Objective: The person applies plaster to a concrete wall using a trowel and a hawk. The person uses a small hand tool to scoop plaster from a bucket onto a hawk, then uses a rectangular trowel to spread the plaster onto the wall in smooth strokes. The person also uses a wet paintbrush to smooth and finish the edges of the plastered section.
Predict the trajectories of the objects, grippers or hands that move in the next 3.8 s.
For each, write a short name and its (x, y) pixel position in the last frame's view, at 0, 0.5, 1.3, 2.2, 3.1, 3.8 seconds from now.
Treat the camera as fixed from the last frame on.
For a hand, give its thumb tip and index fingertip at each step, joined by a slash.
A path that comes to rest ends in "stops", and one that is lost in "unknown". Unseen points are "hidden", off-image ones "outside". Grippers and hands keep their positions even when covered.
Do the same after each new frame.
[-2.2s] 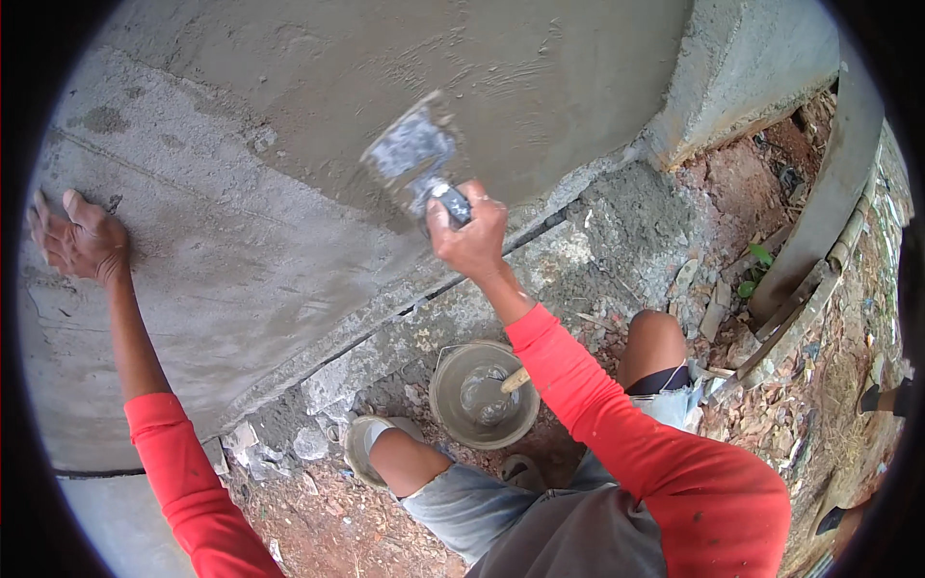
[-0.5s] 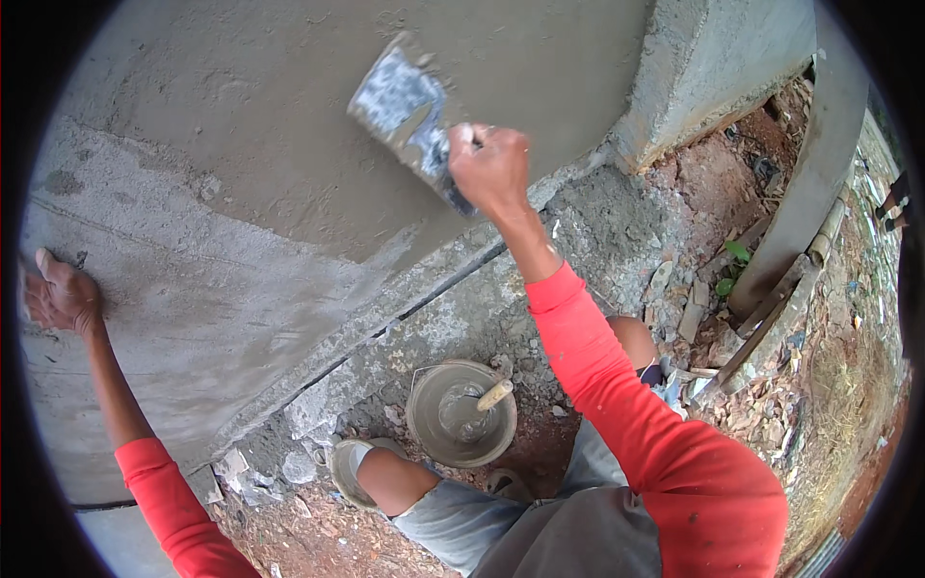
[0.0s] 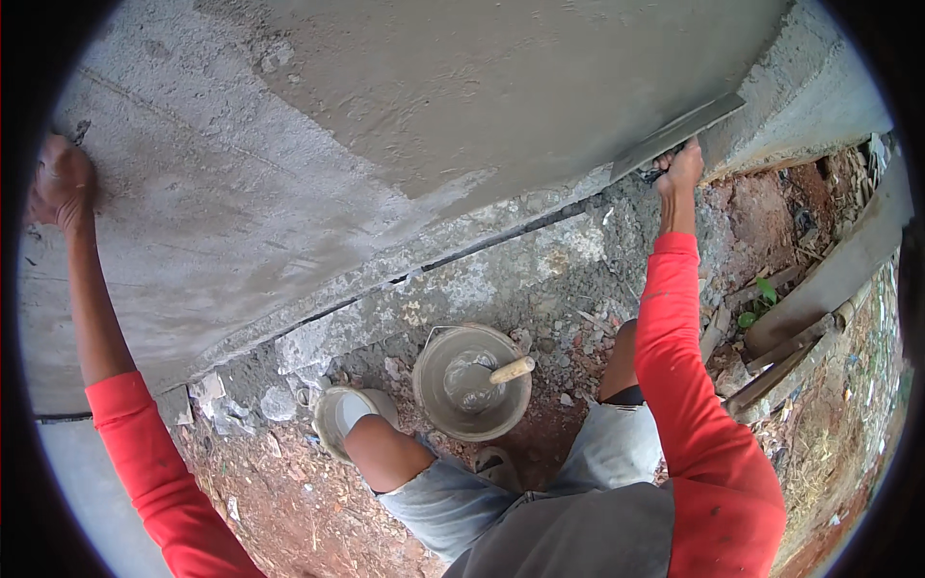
rectangular steel plastering trowel: (675, 136) (393, 262) (427, 343) (400, 419) (476, 418) (496, 418)
small wooden-handled pointed trowel: (494, 379) (494, 379) hidden (487, 391) (558, 385) (531, 392)
right hand: (682, 124)/(671, 136) (438, 250)/(443, 260) (474, 355)/(467, 361) (491, 390)/(507, 373) (601, 407)/(588, 398) (574, 404)/(558, 383)

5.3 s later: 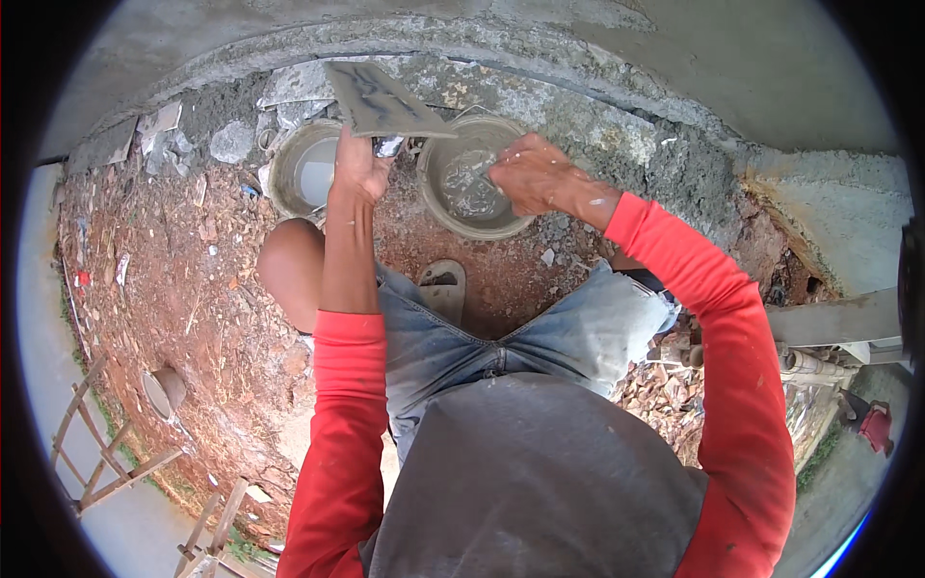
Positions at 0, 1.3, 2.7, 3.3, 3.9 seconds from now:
rectangular steel plastering trowel: (384, 104) (475, 146) (495, 168) (441, 160) (571, 82)
small wooden-handled pointed trowel: (488, 176) (542, 204) (507, 169) (523, 192) (497, 196)
larger grey plaster bucket: (478, 176) (523, 196) (482, 171) stops
left hand: (366, 104)/(382, 96) (462, 140)/(478, 138) (456, 179)/(512, 160) (407, 165)/(441, 138) (547, 67)/(586, 59)
right hand: (523, 187)/(517, 171) (553, 209)/(558, 190) (532, 203)/(535, 190) (529, 197)/(538, 191) (672, 212)/(663, 209)

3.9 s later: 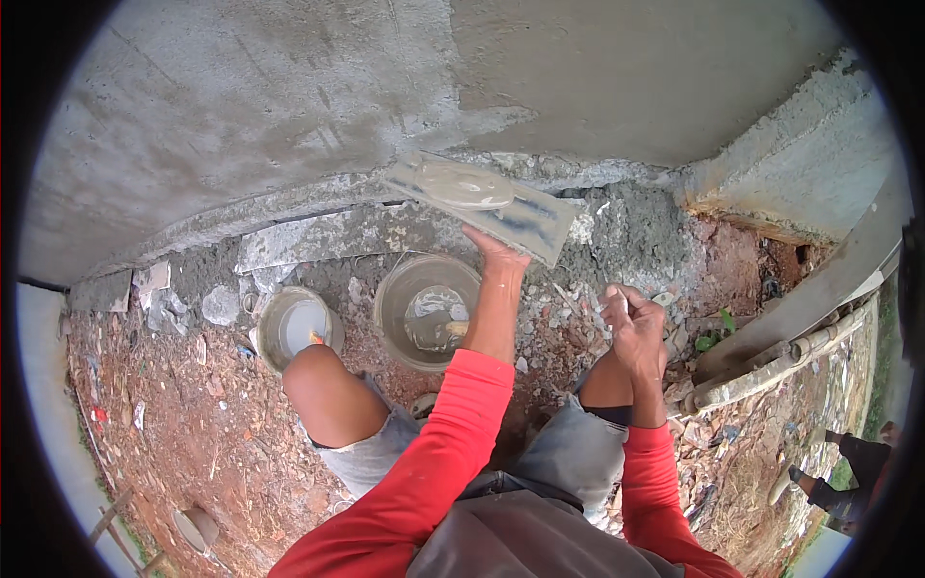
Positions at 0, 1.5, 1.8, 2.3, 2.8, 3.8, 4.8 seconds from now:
rectangular steel plastering trowel: (481, 202) (527, 106) (545, 125) (569, 154) (567, 145) (564, 118) (520, 85)
left hand: (455, 198)/(488, 173) (517, 116)/(535, 112) outside (559, 145)/(576, 146) (566, 149)/(578, 149) (564, 123)/(574, 122) (519, 95)/(526, 90)
right hand: (608, 288)/(601, 287) (622, 352)/(622, 342) (624, 332)/(624, 325) (655, 359)/(657, 350) (647, 349)/(648, 341) (624, 348)/(627, 337) (608, 328)/(605, 323)

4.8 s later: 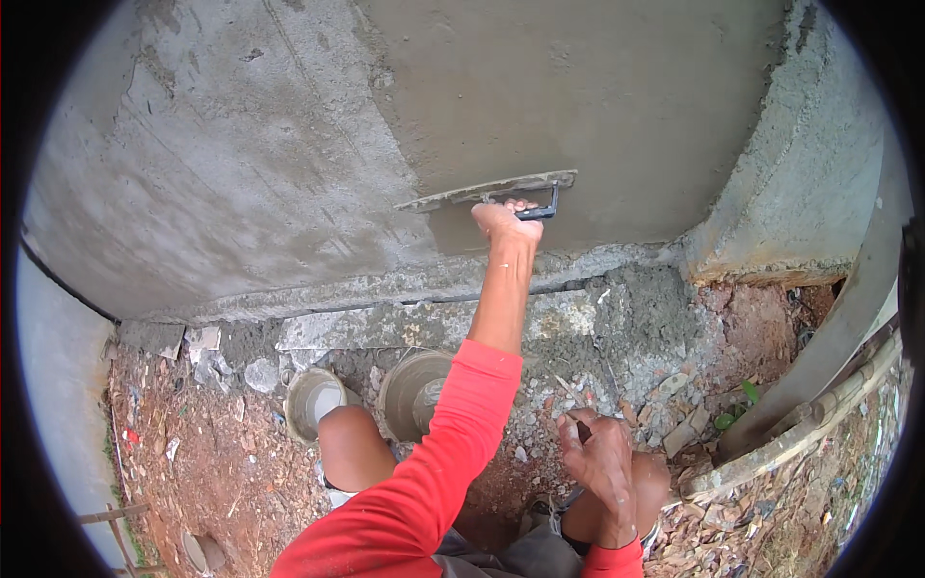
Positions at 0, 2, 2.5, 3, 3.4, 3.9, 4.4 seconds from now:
rectangular steel plastering trowel: (488, 191) (598, 245) (576, 262) (560, 138) (624, 95) (593, 189) (436, 120)
left hand: (489, 200)/(495, 195) outside outside unknown
right hand: (569, 418)/(572, 413) (617, 238)/(600, 243) (591, 253)/(578, 259) (573, 159)/(549, 177) (613, 92)/(601, 121) (608, 191)/(591, 196) (490, 118)/(495, 149)

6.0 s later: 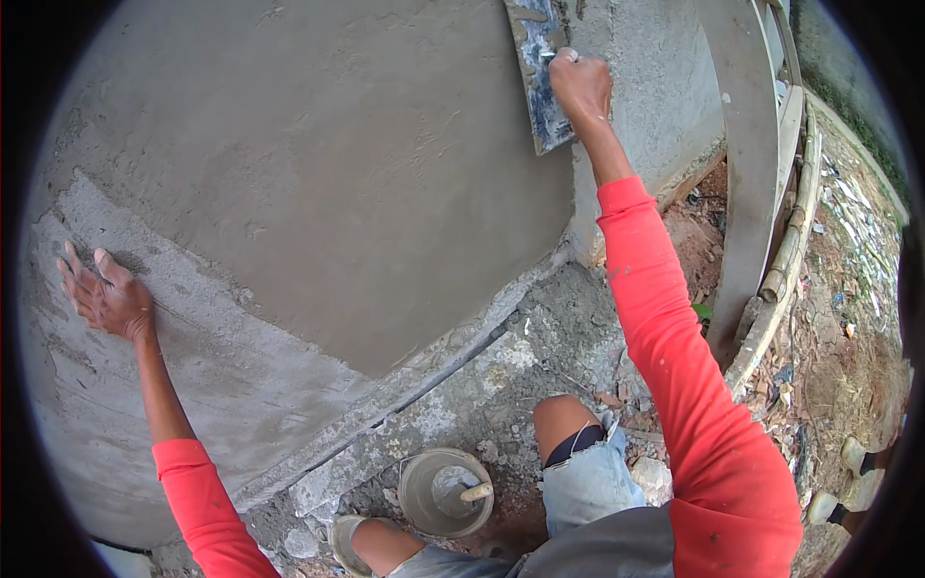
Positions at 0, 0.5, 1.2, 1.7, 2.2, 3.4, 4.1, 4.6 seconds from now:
rectangular steel plastering trowel: (542, 65) (549, 125) (409, 100) (539, 152) (434, 424) (402, 269) hidden hidden
right hand: (571, 57)/(568, 78) (573, 126)/(570, 141) (457, 83)/(464, 113) (551, 146)/(541, 168) (449, 412)/(461, 418) (397, 293)/(410, 277) (283, 559)/(285, 547) (241, 555)/(250, 542)

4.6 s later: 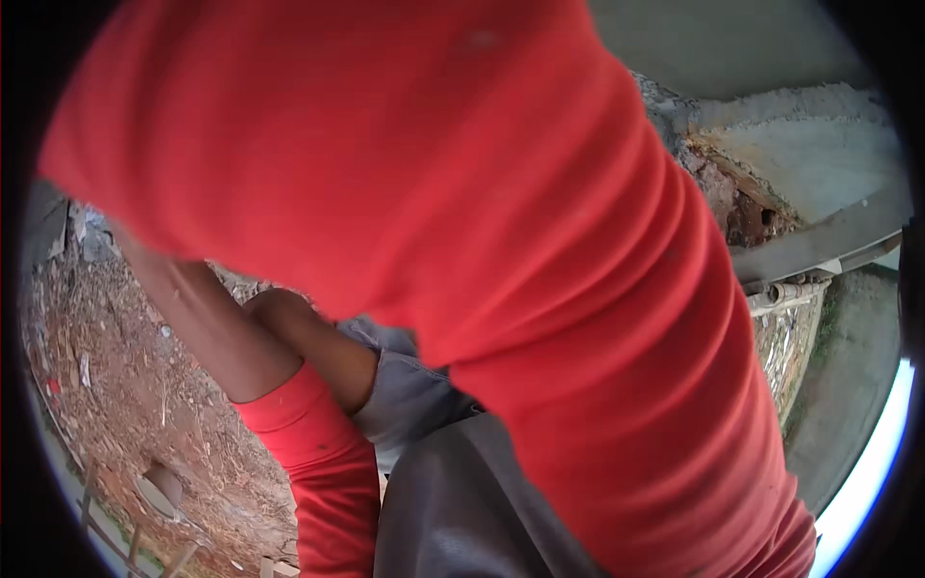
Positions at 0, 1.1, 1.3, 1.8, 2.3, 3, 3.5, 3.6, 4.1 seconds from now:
rectangular steel plastering trowel: hidden (100, 295) (97, 290) (101, 251) (96, 290) (84, 335) (93, 322) (102, 283) (125, 209)
smaller grey water bucket: (240, 222) (240, 222) (240, 222) (240, 222) (240, 222) (208, 239) (156, 179) (332, 79) (630, 178)
orange-handled paintbrush: hidden hidden hidden (250, 216) (233, 193) (142, 207) (445, 116) (536, 115) (700, 145)
left hand: (136, 181)/(146, 176) (89, 285)/(93, 277) (88, 276)/(92, 270) (86, 252)/(93, 244) (83, 289)/(87, 281) (74, 331)/(72, 325) (80, 314)/(78, 307) (82, 281)/(81, 268) (92, 204)/(103, 191)

